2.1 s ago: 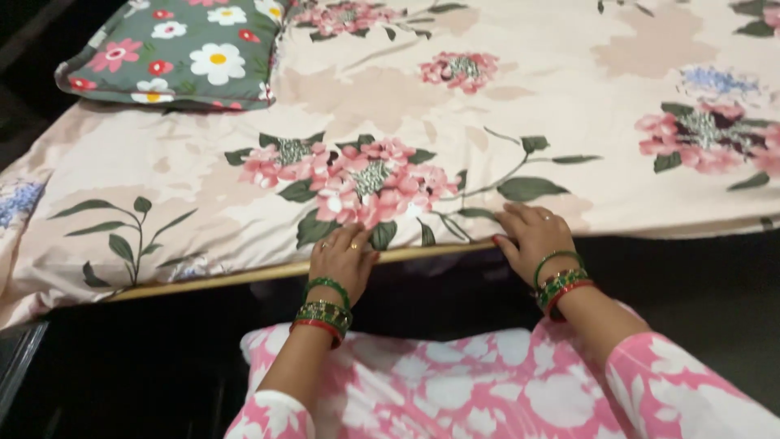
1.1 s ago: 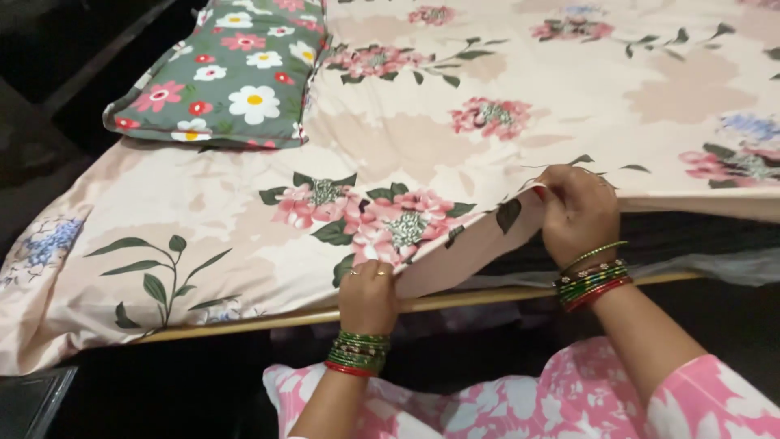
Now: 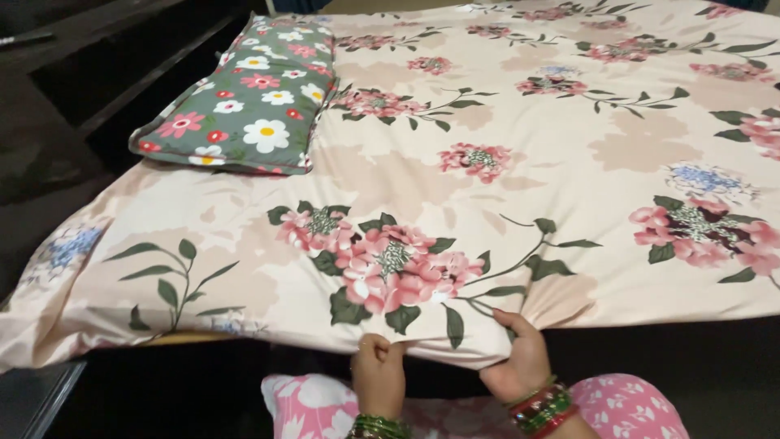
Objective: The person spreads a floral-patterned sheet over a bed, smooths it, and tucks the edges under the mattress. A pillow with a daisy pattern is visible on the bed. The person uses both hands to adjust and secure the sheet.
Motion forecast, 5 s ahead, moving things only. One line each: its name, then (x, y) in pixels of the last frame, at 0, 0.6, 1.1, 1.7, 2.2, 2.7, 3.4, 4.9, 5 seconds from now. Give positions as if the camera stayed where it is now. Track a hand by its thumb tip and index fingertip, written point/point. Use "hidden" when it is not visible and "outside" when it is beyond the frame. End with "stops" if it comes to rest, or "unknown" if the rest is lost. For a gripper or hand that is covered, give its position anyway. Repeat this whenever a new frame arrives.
pink floral bedsheet: (468, 195) (468, 196) (466, 200) (455, 195) (423, 193) stops
grey under-sheet: (441, 308) (441, 308) (441, 308) (441, 308) (441, 308) (411, 290) (411, 272) (414, 273) (418, 274)
left hand: (395, 343)/(393, 356) (211, 309)/(222, 282) (161, 367)/(164, 370) (197, 265)/(191, 250) (418, 313)/(410, 287) (392, 299)/(396, 295) (403, 277)/(404, 269) (400, 271)/(400, 265) (402, 270)/(402, 265)
right hand: (489, 313)/(477, 296) (505, 329)/(486, 312) (521, 307)/(503, 296) (534, 179)/(512, 185) (437, 319)/(433, 297) (436, 316)/(431, 299) (431, 283)/(437, 273) (438, 362)/(462, 368) (449, 380)/(477, 380)

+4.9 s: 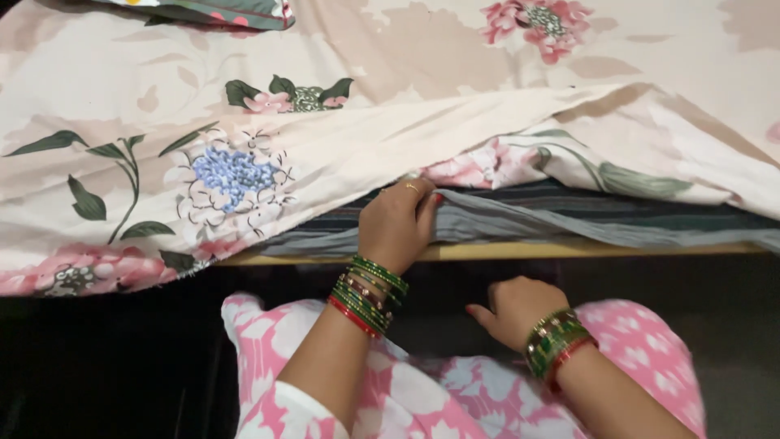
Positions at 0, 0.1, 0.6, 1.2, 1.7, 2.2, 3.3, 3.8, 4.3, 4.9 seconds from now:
grey under-sheet: (475, 219) (482, 221) (515, 227) (498, 239) (482, 232) (477, 207) (458, 244) (390, 271) (381, 292) (406, 296)
left hand: (434, 200)/(433, 191) (438, 199)/(436, 190) (438, 206)/(442, 193) (435, 196)/(441, 185) (443, 199)/(440, 190) (432, 216)/(432, 206) (431, 236)/(422, 242) (244, 246)/(250, 270) (129, 318)/(128, 341) (350, 307)/(339, 259)
right hand: (475, 312)/(504, 318) (484, 329)/(516, 328) (488, 347)/(532, 340) (655, 298)/(661, 295) (475, 249)/(482, 192) (501, 215)/(492, 197) (470, 296)/(478, 289) (396, 276)/(406, 235) (431, 300)/(427, 249) (479, 307)/(458, 289)

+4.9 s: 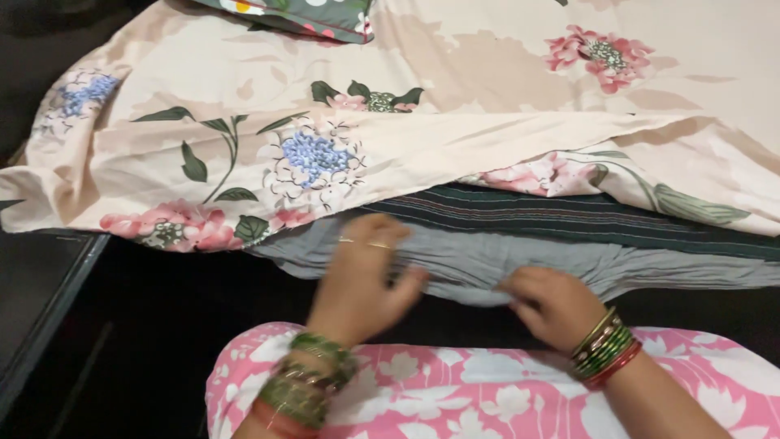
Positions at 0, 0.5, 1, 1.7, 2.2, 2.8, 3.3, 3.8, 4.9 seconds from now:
grey under-sheet: (469, 263) (490, 238) (495, 251) (492, 234) (492, 234) (492, 234) (492, 234) (559, 242) (520, 248)
left hand: (411, 277)/(408, 235) (421, 259)/(432, 242) (459, 262)/(459, 231) (467, 228)/(470, 193) (469, 217)/(481, 191) (477, 212)/(489, 182) (483, 226)/(493, 196) (524, 252)/(531, 242) (433, 204)/(422, 176)
right hand: (518, 304)/(500, 285) (512, 286)/(518, 259) (526, 261)/(550, 219) (515, 249)/(518, 182) (517, 233)/(525, 193) (523, 219)/(532, 188) (547, 237)/(554, 221) (625, 263)/(624, 223) (690, 295)/(711, 313)

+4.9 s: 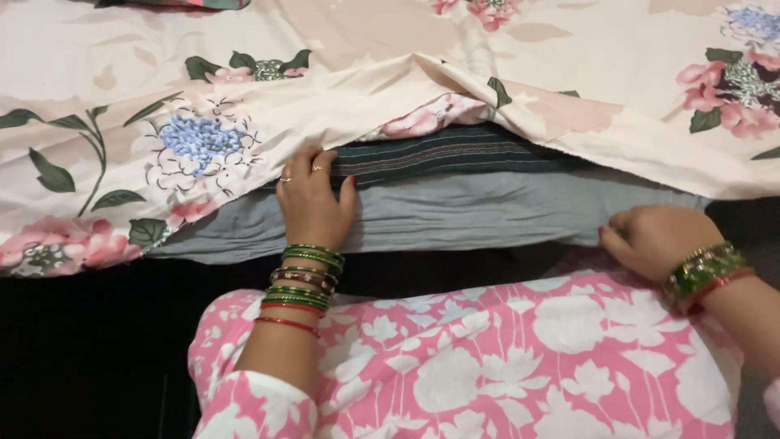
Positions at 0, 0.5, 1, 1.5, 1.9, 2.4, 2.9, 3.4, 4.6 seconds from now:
grey under-sheet: (445, 212) (459, 216) (454, 214) (449, 209) (439, 176) (429, 193) stops
left hand: (352, 181)/(336, 154) (418, 271)/(411, 182) (403, 225)/(404, 219) (402, 225)/(393, 213) (381, 168)/(374, 155) (390, 188)/(396, 183) (423, 201)/(396, 215) (395, 191)/(389, 195) (391, 184)/(388, 188)
right hand: (600, 231)/(620, 244) (543, 269)/(563, 205) (501, 235)/(488, 209) (521, 217)/(500, 204) (503, 190)/(501, 180) (454, 209)/(451, 174) (452, 217)/(454, 200) (480, 190)/(481, 183) (490, 195)/(470, 160)

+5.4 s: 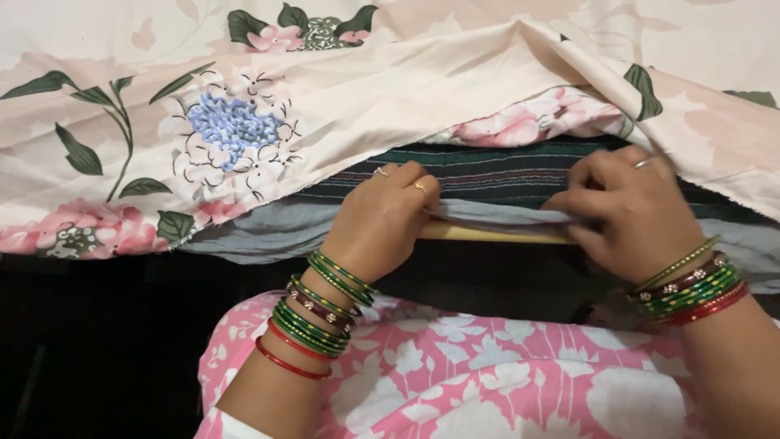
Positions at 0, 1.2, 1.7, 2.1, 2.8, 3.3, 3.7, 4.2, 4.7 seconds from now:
grey under-sheet: (500, 216) (520, 196) (505, 200) (492, 202) (470, 191) (456, 191) (472, 192) stops
left hand: (429, 210)/(429, 210) (470, 222)/(473, 205) (474, 227)/(481, 207) (355, 237)/(349, 217) (272, 205)/(274, 194) (260, 167)/(266, 159) (278, 209)/(271, 193) (210, 170)/(210, 166) (233, 190)/(228, 171)
right hand: (553, 232)/(544, 211) (549, 233)/(546, 205) (509, 246)/(510, 201) (503, 233)/(509, 205) (496, 239)/(507, 202) (497, 240)/(503, 204) (499, 232)/(504, 202) (504, 230)/(504, 200) (506, 231)/(506, 205)

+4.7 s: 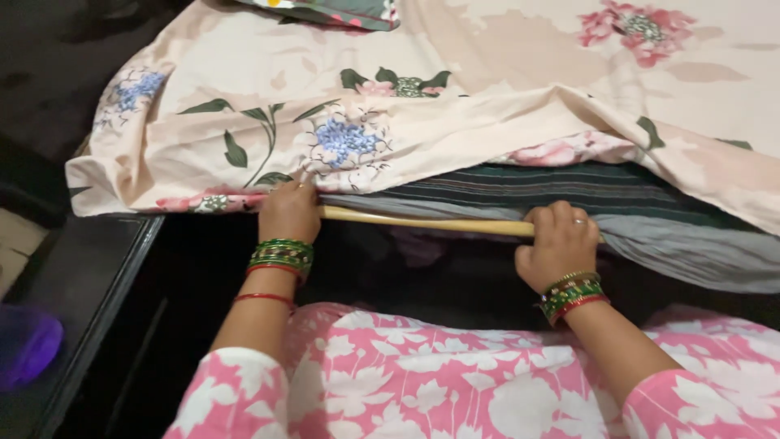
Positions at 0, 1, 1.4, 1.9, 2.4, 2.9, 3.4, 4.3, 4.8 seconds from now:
left hand: (317, 197)/(316, 183) (281, 195)/(274, 174) (329, 201)/(326, 207) (393, 198)/(396, 197) (400, 190)/(399, 187) (445, 209)/(428, 202) (443, 196)/(424, 178) (369, 201)/(349, 190) (357, 183)/(342, 193)

